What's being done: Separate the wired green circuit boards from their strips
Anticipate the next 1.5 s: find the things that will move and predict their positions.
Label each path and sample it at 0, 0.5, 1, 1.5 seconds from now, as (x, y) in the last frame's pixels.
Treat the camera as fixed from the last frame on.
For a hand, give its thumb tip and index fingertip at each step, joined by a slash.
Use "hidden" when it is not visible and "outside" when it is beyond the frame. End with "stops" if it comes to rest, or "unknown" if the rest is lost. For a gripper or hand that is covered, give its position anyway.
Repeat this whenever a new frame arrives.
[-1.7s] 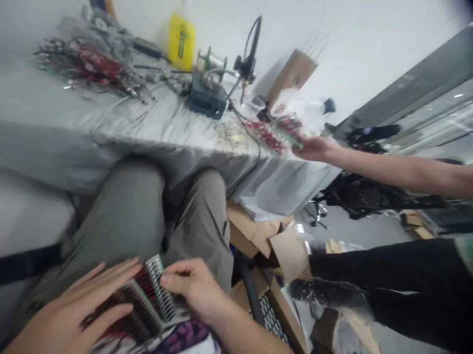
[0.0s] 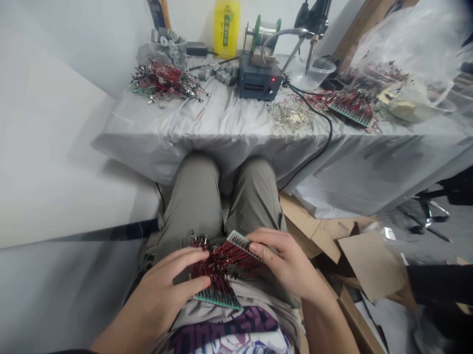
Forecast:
green circuit board strip with red wires: (241, 249) (238, 259) (228, 241) (225, 245)
green circuit board strips with red wires: (215, 292) (223, 281) (228, 276) (230, 286)
left hand: (184, 280)/(211, 280) (204, 259)/(218, 247) (220, 262)/(229, 252) (219, 270)/(227, 275)
right hand: (244, 245)/(238, 255) (238, 244)/(227, 244) (225, 264)/(228, 272) (221, 275)/(239, 290)

